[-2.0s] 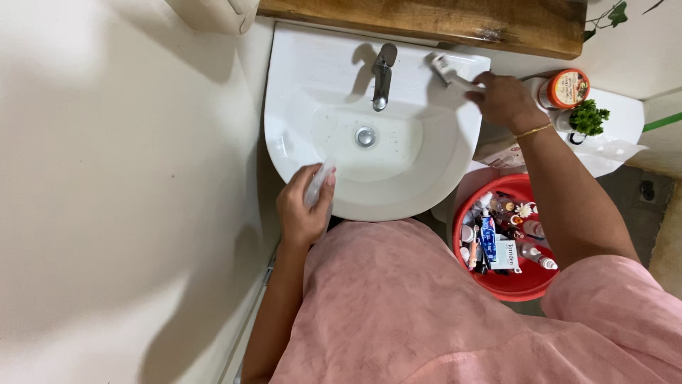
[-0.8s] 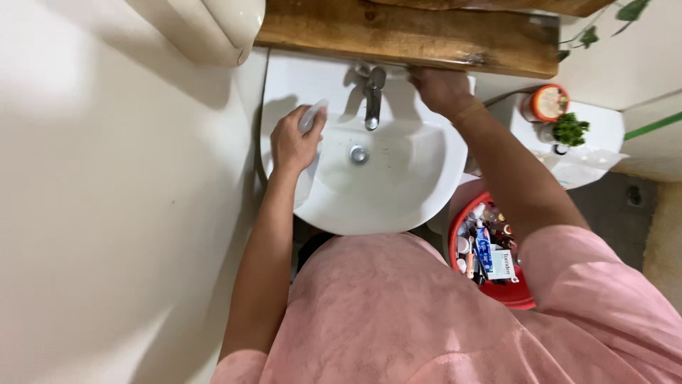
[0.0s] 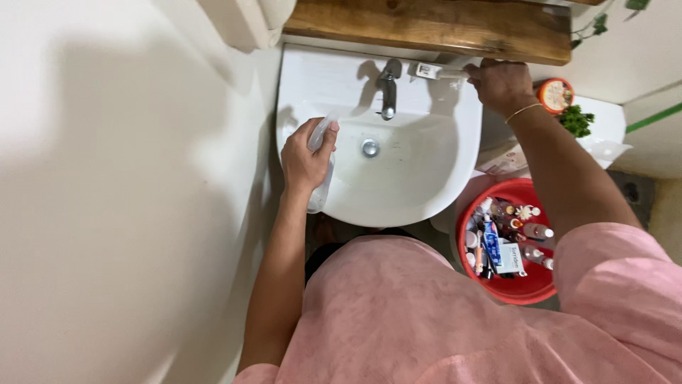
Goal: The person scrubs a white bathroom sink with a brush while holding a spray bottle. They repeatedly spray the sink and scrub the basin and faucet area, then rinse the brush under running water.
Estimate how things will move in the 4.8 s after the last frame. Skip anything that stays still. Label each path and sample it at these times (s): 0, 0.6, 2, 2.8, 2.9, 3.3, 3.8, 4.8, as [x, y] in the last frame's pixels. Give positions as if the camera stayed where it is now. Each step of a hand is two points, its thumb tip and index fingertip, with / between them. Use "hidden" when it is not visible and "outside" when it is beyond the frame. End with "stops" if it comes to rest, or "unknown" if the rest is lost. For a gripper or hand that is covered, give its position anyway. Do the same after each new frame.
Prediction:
white scrub brush: [448, 73] [460, 84] [447, 74] [416, 130] [402, 129] [409, 129] [372, 109] [301, 75]
clear spray bottle: [322, 169] [332, 169] [330, 174] [342, 183] [344, 182] [336, 181] [320, 186] [288, 195]
left hand: [336, 124]/[334, 127] [352, 125]/[348, 129] [348, 134]/[343, 134] [365, 142]/[362, 139] [364, 142]/[361, 141] [357, 142]/[355, 141] [334, 150]/[334, 148] [298, 157]/[301, 155]
right hand: [468, 75]/[464, 69] [480, 85]/[473, 79] [470, 85]/[466, 79] [426, 144]/[422, 128] [414, 151]/[413, 135] [417, 151]/[416, 130] [371, 137]/[377, 116] [312, 99]/[313, 86]

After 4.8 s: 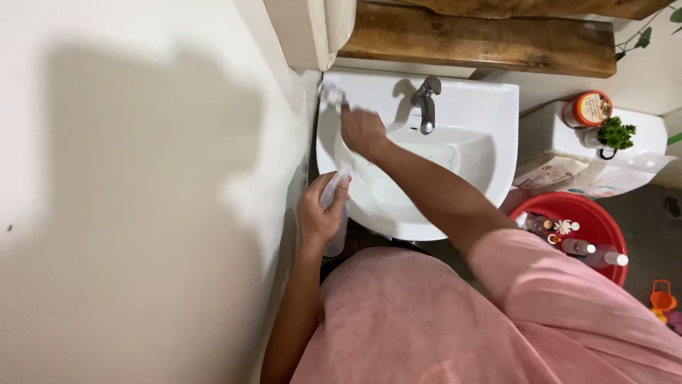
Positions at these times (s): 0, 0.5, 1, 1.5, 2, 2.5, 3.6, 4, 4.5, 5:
white scrub brush: [338, 100] [348, 76] [352, 68] [350, 159] [354, 176] [348, 165] [340, 106] [365, 193] [445, 170] [429, 188]
clear spray bottle: [335, 215] [332, 226] [346, 225] [336, 233] [332, 235] [329, 239] [329, 245] [329, 242] [333, 232] [340, 233]
left hand: [346, 180]/[345, 177] [339, 193]/[340, 190] [349, 194]/[348, 192] [341, 201]/[340, 195] [341, 205]/[339, 200] [334, 207]/[333, 203] [329, 214]/[329, 210] [327, 209]/[327, 205] [349, 192]/[341, 199] [341, 182]/[341, 203]
right hand: [349, 122]/[349, 110] [376, 93]/[367, 77] [365, 93]/[361, 72] [372, 175]/[361, 156] [376, 187]/[366, 169] [359, 178]/[354, 164] [354, 121]/[348, 110] [378, 205]/[369, 189] [458, 199]/[452, 169] [446, 206]/[439, 190]

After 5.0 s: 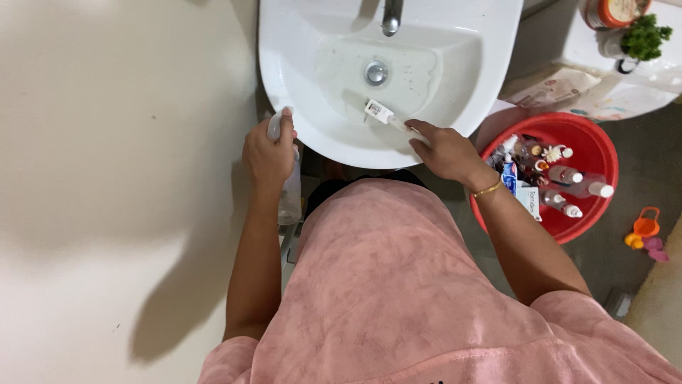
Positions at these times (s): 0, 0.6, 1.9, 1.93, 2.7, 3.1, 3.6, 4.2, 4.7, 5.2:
white scrub brush: [396, 122] [329, 70] [336, 89] [339, 98] [315, 99] [318, 38] [450, 65] [453, 103] [457, 72] [364, 61]
clear spray bottle: [289, 171] [287, 186] [291, 185] [293, 183] [292, 183] [293, 180] [296, 173] [367, 96] [380, 103] [356, 117]
left hand: [289, 112]/[292, 136] [289, 148]/[289, 149] [291, 150]/[291, 146] [291, 150]/[291, 146] [295, 150]/[295, 148] [297, 148]/[296, 144] [299, 136]/[298, 136] [387, 87]/[371, 101] [401, 94]/[387, 92] [375, 108]/[364, 97]
right hand: [412, 144]/[408, 124] [344, 88]/[338, 74] [349, 104]/[346, 88] [351, 112]/[348, 96] [327, 110]/[322, 92] [358, 65]/[335, 38] [467, 92]/[470, 67] [464, 130]/[467, 111] [471, 102]/[474, 81] [392, 88]/[387, 65]

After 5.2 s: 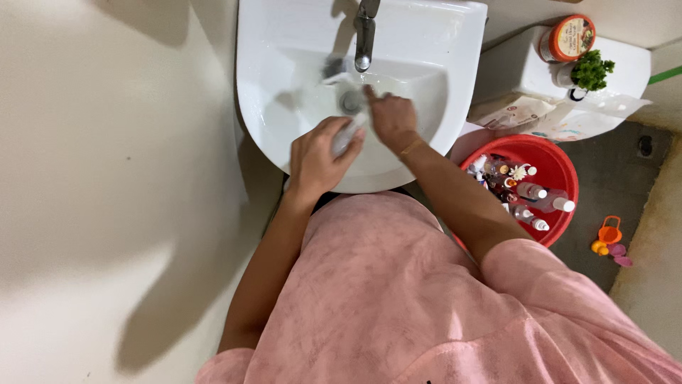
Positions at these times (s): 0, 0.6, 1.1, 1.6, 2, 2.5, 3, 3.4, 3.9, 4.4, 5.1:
white scrub brush: [352, 82] [354, 75] [366, 73] [389, 75] [366, 75] [335, 67] [384, 86] [354, 75] [341, 69] [429, 99] [375, 117]
clear spray bottle: [343, 142] [298, 167] [292, 179] [285, 182] [282, 184] [281, 184] [281, 183] [284, 181] [289, 172] [304, 152] [309, 157]
left hand: [362, 133]/[351, 122] [313, 155]/[301, 149] [306, 164]/[296, 160] [299, 165]/[292, 161] [295, 168]/[290, 163] [296, 168]/[290, 164] [294, 167]/[290, 164] [295, 165]/[289, 163] [303, 159]/[297, 157] [320, 140]/[311, 135] [343, 99]/[332, 126]
right hand: [380, 108]/[374, 85] [377, 97]/[378, 85] [380, 94]/[380, 83] [407, 94]/[410, 82] [377, 92]/[379, 80] [356, 89]/[359, 81] [397, 98]/[400, 101] [368, 91]/[371, 88] [363, 87]/[365, 77] [436, 123]/[441, 116] [400, 148]/[391, 123]

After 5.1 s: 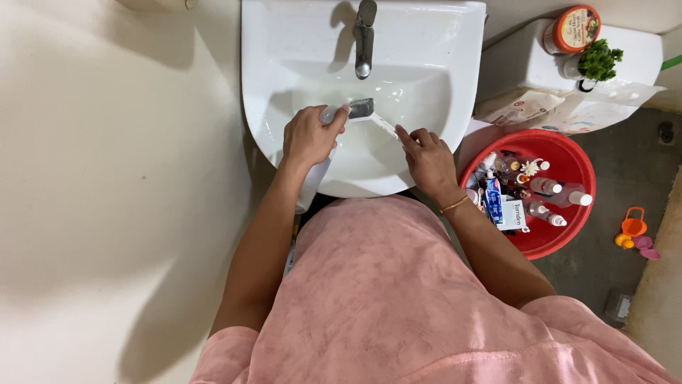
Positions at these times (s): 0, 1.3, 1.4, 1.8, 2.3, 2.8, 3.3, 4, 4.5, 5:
white scrub brush: [382, 122] [393, 117] [395, 121] [393, 109] [424, 108] [402, 123] [388, 119] [372, 99] [382, 109] [414, 118]
clear spray bottle: [318, 165] [307, 174] [304, 176] [303, 181] [301, 185] [308, 167] [285, 48] [314, 49] [331, 132] [362, 134]
left hand: [348, 107]/[339, 135] [321, 119]/[326, 134] [315, 124]/[320, 137] [307, 135]/[314, 141] [308, 141]/[314, 144] [328, 122]/[324, 125] [363, 27]/[338, 2] [341, 27]/[323, 15] [340, 71]/[339, 79] [351, 76]/[355, 85]
right hand: [408, 151]/[398, 127] [407, 144]/[408, 130] [408, 144]/[409, 132] [403, 135]/[408, 124] [433, 130]/[441, 117] [416, 140]/[422, 138] [408, 137]/[404, 142] [382, 109]/[373, 124] [392, 121]/[379, 135] [419, 132]/[406, 145]

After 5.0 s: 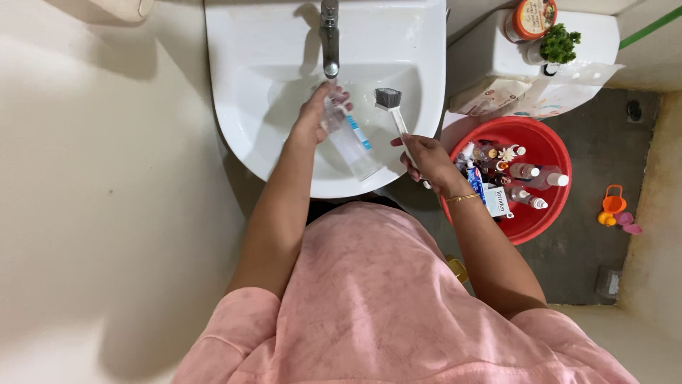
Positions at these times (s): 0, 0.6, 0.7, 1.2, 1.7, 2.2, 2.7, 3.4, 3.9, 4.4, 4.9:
white scrub brush: [399, 122] [350, 98] [350, 99] [356, 105] [358, 95] [391, 114] [353, 78] [385, 71] [362, 80] [328, 92] [426, 134]
clear spray bottle: [348, 139] [309, 144] [305, 145] [300, 154] [296, 155] [301, 159] [297, 163] [308, 157] [303, 148] [296, 159] [307, 137]
left hand: [333, 81]/[338, 90] [286, 107]/[289, 101] [285, 113]/[286, 104] [282, 132]/[278, 119] [278, 135]/[274, 120] [282, 135]/[278, 120] [277, 141]/[272, 124] [318, 120]/[309, 110] [318, 110]/[308, 100] [311, 121]/[302, 112] [328, 99]/[314, 106]
right hand: [405, 136]/[393, 149] [357, 118]/[352, 120] [355, 114]/[349, 118] [367, 123]/[367, 118] [373, 110]/[371, 100] [408, 135]/[404, 117] [386, 95]/[380, 79] [413, 95]/[410, 78] [393, 101]/[389, 82] [371, 94]/[356, 77] [440, 158]/[444, 149]

